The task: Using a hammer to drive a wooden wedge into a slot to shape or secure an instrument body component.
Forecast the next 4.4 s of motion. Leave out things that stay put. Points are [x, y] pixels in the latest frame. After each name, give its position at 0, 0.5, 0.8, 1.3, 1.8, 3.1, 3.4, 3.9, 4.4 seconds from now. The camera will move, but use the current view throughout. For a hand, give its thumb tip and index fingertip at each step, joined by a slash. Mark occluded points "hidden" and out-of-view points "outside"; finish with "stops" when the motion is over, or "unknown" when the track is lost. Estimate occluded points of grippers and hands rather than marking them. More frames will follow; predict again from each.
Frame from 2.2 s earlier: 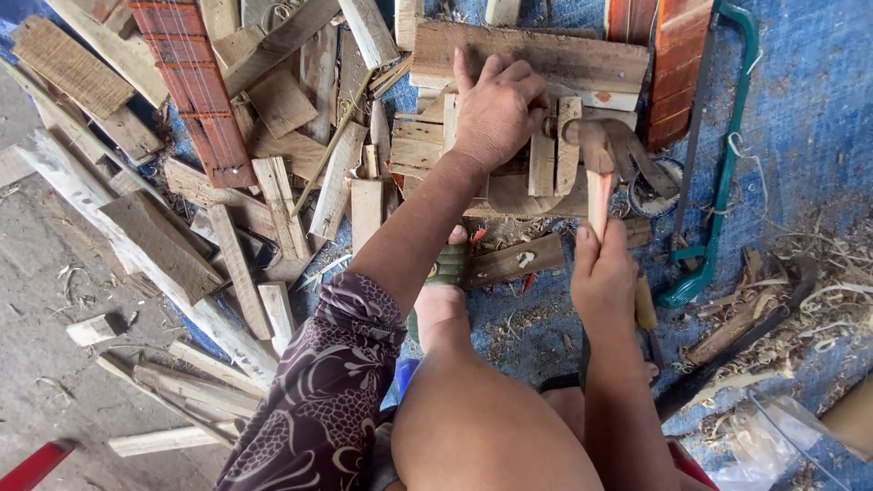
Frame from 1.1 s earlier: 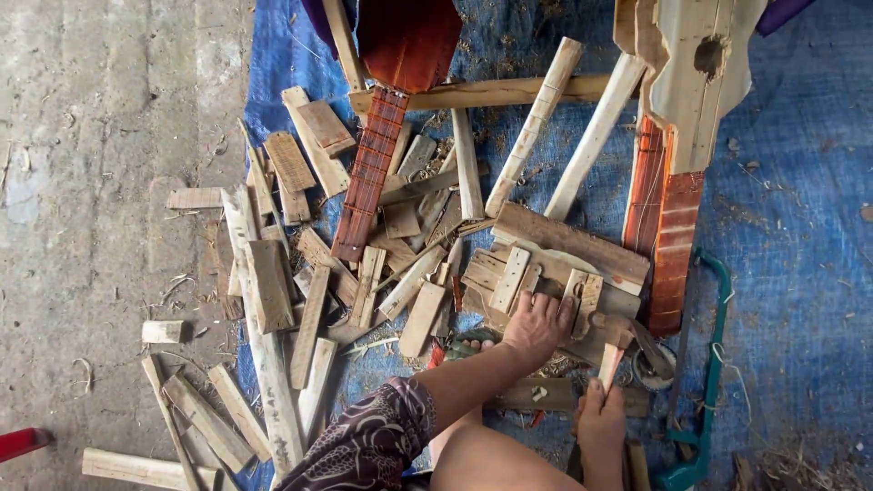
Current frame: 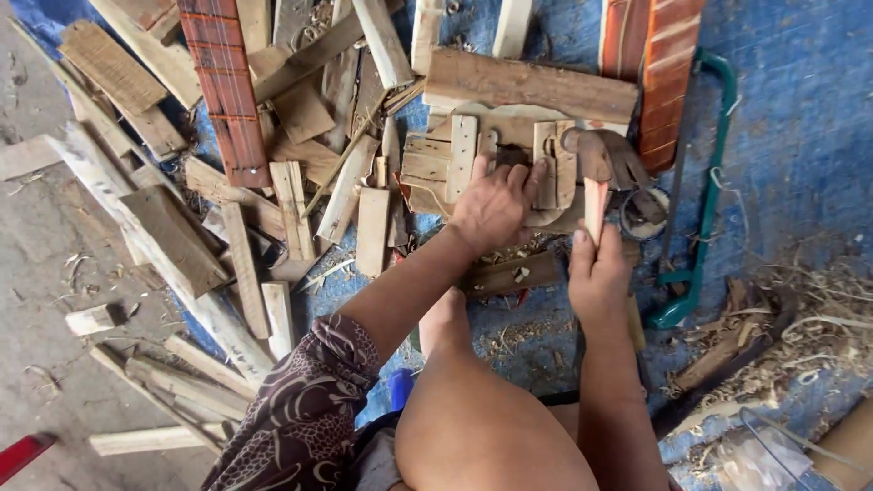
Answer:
claw hammer with wooden handle: [596, 183] [602, 166] [608, 168] [593, 165] [612, 148] [623, 161] [629, 181] [622, 189] [618, 192]
left hand: [524, 231]/[536, 160] [533, 226]/[543, 157] [533, 225]/[542, 159] [530, 227]/[542, 159] [529, 226]/[543, 157] [529, 225]/[543, 155] [557, 181]/[545, 144] [538, 71]/[542, 71] [551, 112]/[560, 113]
right hand: [586, 233]/[582, 229] [589, 216]/[591, 207] [597, 220]/[598, 210] [585, 212]/[593, 201] [597, 204]/[600, 195] [614, 212]/[605, 213] [616, 230]/[605, 223] [602, 236]/[595, 224] [598, 239]/[592, 229]

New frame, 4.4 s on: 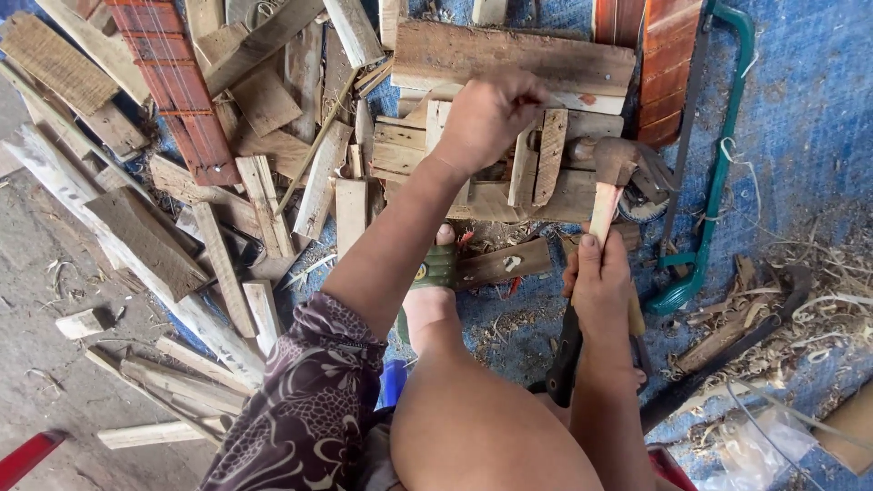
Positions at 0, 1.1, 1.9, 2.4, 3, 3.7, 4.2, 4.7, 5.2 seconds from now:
claw hammer with wooden handle: [608, 188] [612, 190] [613, 190] [611, 190] [611, 189] [611, 190] [582, 167] [594, 155] [584, 181]
left hand: [533, 106]/[542, 107] [532, 103]/[532, 107] [532, 106]/[533, 108] [530, 105]/[531, 109] [537, 108]/[532, 111] [543, 117]/[557, 89] [537, 112]/[544, 82] [526, 114]/[537, 80] [554, 157]/[574, 121]
right hand: [588, 240]/[581, 227] [582, 240]/[585, 227] [582, 241]/[585, 229] [579, 243]/[585, 230] [578, 245]/[585, 229] [581, 245]/[586, 230] [564, 228]/[575, 216] [573, 215]/[585, 212] [569, 236]/[578, 222]

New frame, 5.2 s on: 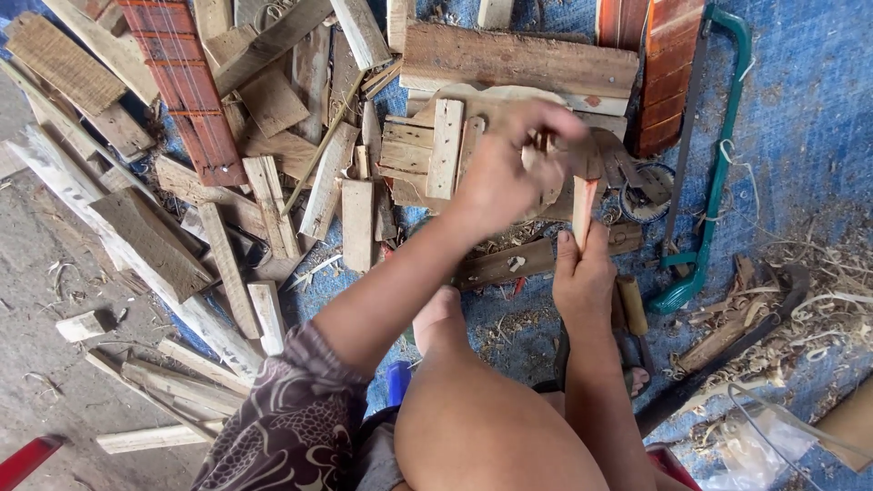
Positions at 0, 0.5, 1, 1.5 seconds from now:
left hand: [558, 156]/[579, 121] [653, 324]/[684, 306] [515, 204]/[516, 182] [525, 205]/[515, 172]

